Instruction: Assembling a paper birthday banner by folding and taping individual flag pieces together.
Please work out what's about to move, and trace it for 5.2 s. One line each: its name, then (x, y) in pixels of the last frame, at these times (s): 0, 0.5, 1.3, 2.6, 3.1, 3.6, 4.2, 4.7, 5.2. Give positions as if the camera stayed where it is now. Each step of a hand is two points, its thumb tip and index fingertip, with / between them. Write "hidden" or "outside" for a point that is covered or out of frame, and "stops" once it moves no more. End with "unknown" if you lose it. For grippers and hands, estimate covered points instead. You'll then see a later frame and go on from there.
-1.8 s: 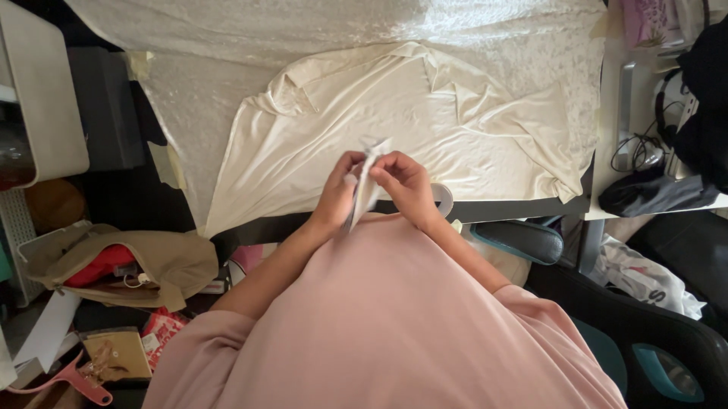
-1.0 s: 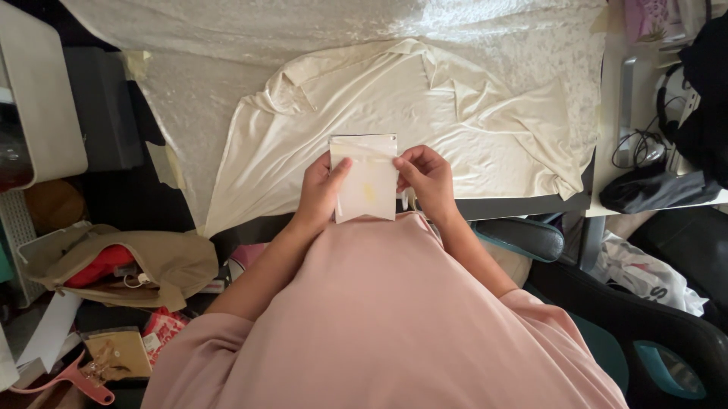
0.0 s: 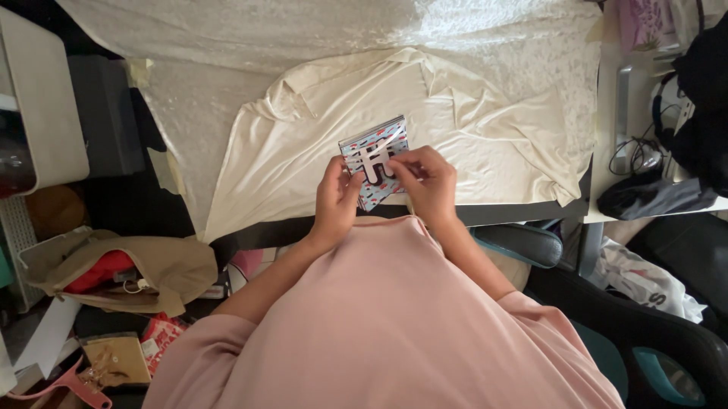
stack of patterned paper banner flags with white ribbon: (375, 160) (370, 177) (366, 185) (381, 166) (369, 193) (335, 199) (362, 183) (355, 193) (352, 203)
left hand: (361, 173)/(361, 161) (349, 174)/(354, 155) (357, 171)/(365, 167) (358, 161)/(351, 156) (350, 169)/(349, 172) (345, 164)/(359, 177) (349, 154)/(345, 154) (346, 161)/(347, 160) (350, 172)/(350, 169)
right hand: (392, 165)/(396, 162) (409, 160)/(411, 159) (383, 172)/(384, 169) (392, 180)/(384, 163) (423, 148)/(423, 145) (423, 146)/(414, 130) (438, 134)/(439, 109) (391, 209)/(371, 199) (380, 220)/(382, 207)

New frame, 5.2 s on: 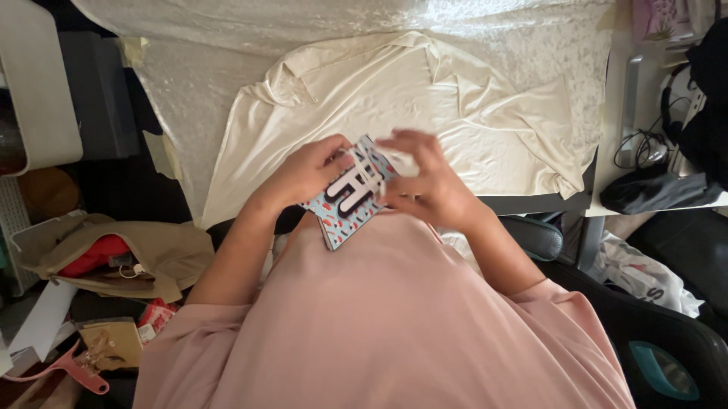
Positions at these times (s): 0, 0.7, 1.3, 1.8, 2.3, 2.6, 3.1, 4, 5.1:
stack of patterned paper banner flags with white ribbon: (353, 191) (369, 208) (301, 138) (311, 176) (321, 183) (298, 190) (314, 192) (328, 145) (335, 150)
left hand: (351, 159)/(351, 156) (378, 190)/(366, 171) (285, 120)/(271, 98) (306, 155)/(307, 142) (326, 162)/(325, 146) (305, 171)/(307, 156) (323, 172)/(327, 155) (322, 131)/(318, 119) (324, 131)/(319, 111)
right hand: (381, 209)/(383, 196) (424, 74)/(429, 78) (552, 97)/(544, 101) (582, 91)/(585, 80) (363, 155)/(367, 144) (434, 117)/(432, 127) (357, 160)/(352, 142) (410, 150)/(404, 140) (373, 154)/(376, 147)

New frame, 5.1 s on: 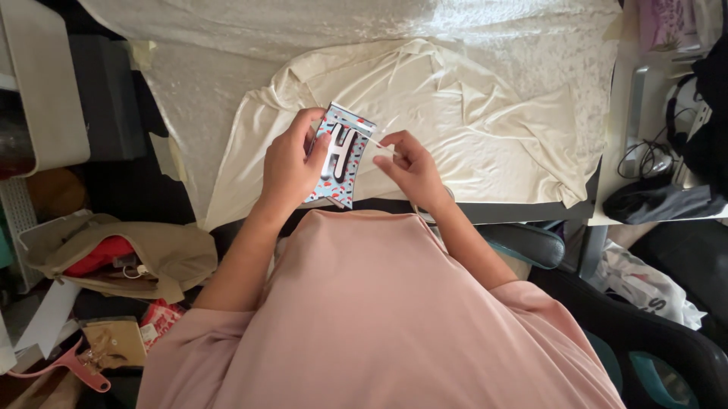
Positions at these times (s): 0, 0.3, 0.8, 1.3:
stack of patterned paper banner flags with white ribbon: (339, 155) (340, 150) (344, 136) (347, 134)
left hand: (329, 135)/(324, 116) (330, 139)/(332, 116) (333, 149)/(335, 123) (335, 149)/(341, 119)
right hand: (376, 159)/(379, 152) (359, 172)/(358, 152) (365, 145)/(365, 140) (357, 132)/(350, 142)

